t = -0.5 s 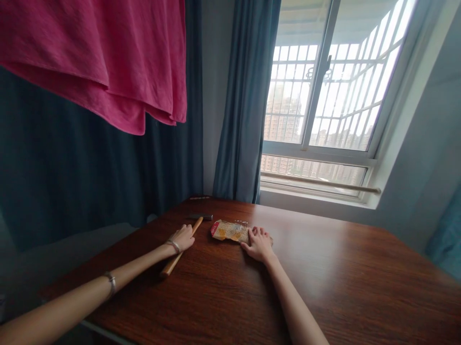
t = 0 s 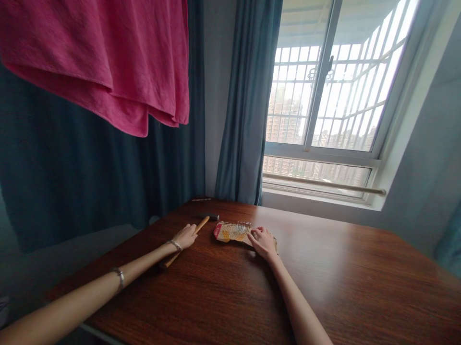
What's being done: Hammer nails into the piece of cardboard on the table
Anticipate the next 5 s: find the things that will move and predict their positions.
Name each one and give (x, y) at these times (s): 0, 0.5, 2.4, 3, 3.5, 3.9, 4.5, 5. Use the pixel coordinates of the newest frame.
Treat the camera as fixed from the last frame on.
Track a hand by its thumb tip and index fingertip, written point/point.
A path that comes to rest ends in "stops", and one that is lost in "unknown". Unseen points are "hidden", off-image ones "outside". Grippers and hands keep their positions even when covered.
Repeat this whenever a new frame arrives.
wooden-handled hammer: (192, 236) (207, 222) (203, 226) stops
bunch of steel nails: (244, 228) (244, 228) (242, 228) (242, 229) (242, 230) (243, 227) (242, 244) (241, 248)
left hand: (197, 234)/(197, 231) (208, 224)/(210, 220) (237, 248)/(237, 248) (239, 228)/(238, 228) (240, 229)/(240, 229) (240, 226)/(240, 226) (240, 243)/(237, 244) (241, 228)/(242, 226)

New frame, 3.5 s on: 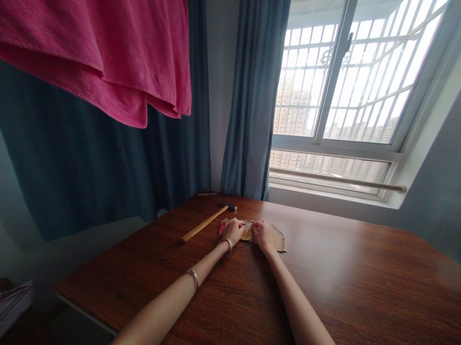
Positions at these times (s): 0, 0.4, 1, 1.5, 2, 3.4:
bunch of steel nails: (248, 226) (249, 224) (248, 242) (247, 246) stops
left hand: (246, 226)/(246, 225) (246, 222)/(246, 223) (246, 240)/(243, 241) (246, 224)/(247, 223) (247, 222)/(247, 221) (242, 245)/(240, 244)
right hand: (255, 225)/(253, 228) (256, 222)/(254, 224) (251, 248)/(255, 247) (255, 225)/(252, 222) (255, 223)/(253, 224) (252, 235)/(256, 236)

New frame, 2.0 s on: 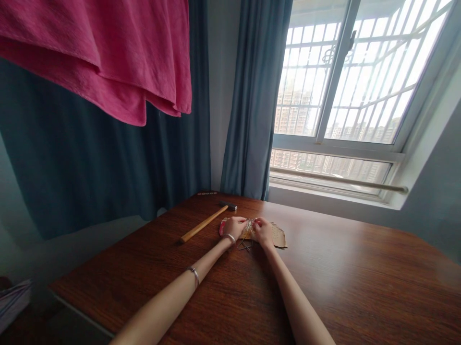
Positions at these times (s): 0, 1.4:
left hand: (248, 222)/(247, 221) (243, 246)/(240, 245)
right hand: (255, 223)/(253, 224) (252, 236)/(256, 237)

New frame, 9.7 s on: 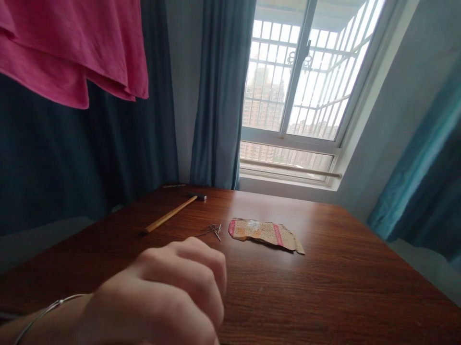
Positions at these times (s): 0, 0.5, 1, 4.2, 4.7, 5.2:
steel nail: hidden hidden (208, 228) (260, 226) stops

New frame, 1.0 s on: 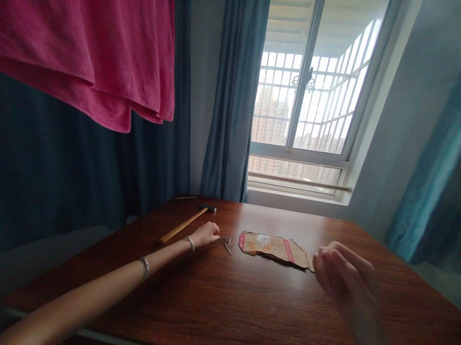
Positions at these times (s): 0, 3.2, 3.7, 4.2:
steel nail: (221, 239) (272, 239) stops
left hand: (220, 237)/(218, 238) (271, 235)/(272, 234) stops

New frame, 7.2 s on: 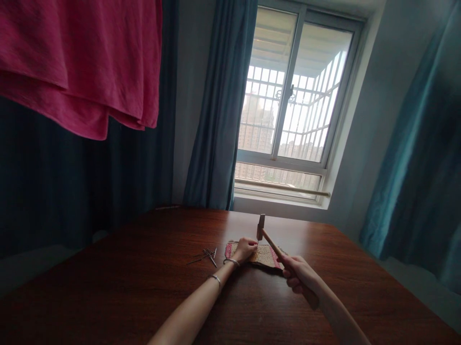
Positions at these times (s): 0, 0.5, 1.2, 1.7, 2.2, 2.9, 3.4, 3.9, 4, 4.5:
wooden-handled hammer: (276, 250) (275, 249) (274, 250) (275, 249) (276, 250) (304, 258) (303, 264) (305, 263) (305, 262) (307, 267)
right hand: (281, 253)/(279, 260) (281, 252)/(279, 260) (280, 254)/(279, 262) (281, 253)/(279, 260) (282, 255)/(280, 262) (307, 272)/(306, 275) (309, 277)/(308, 276) (313, 274)/(315, 276) (313, 275)/(316, 277) (292, 261)/(290, 258)

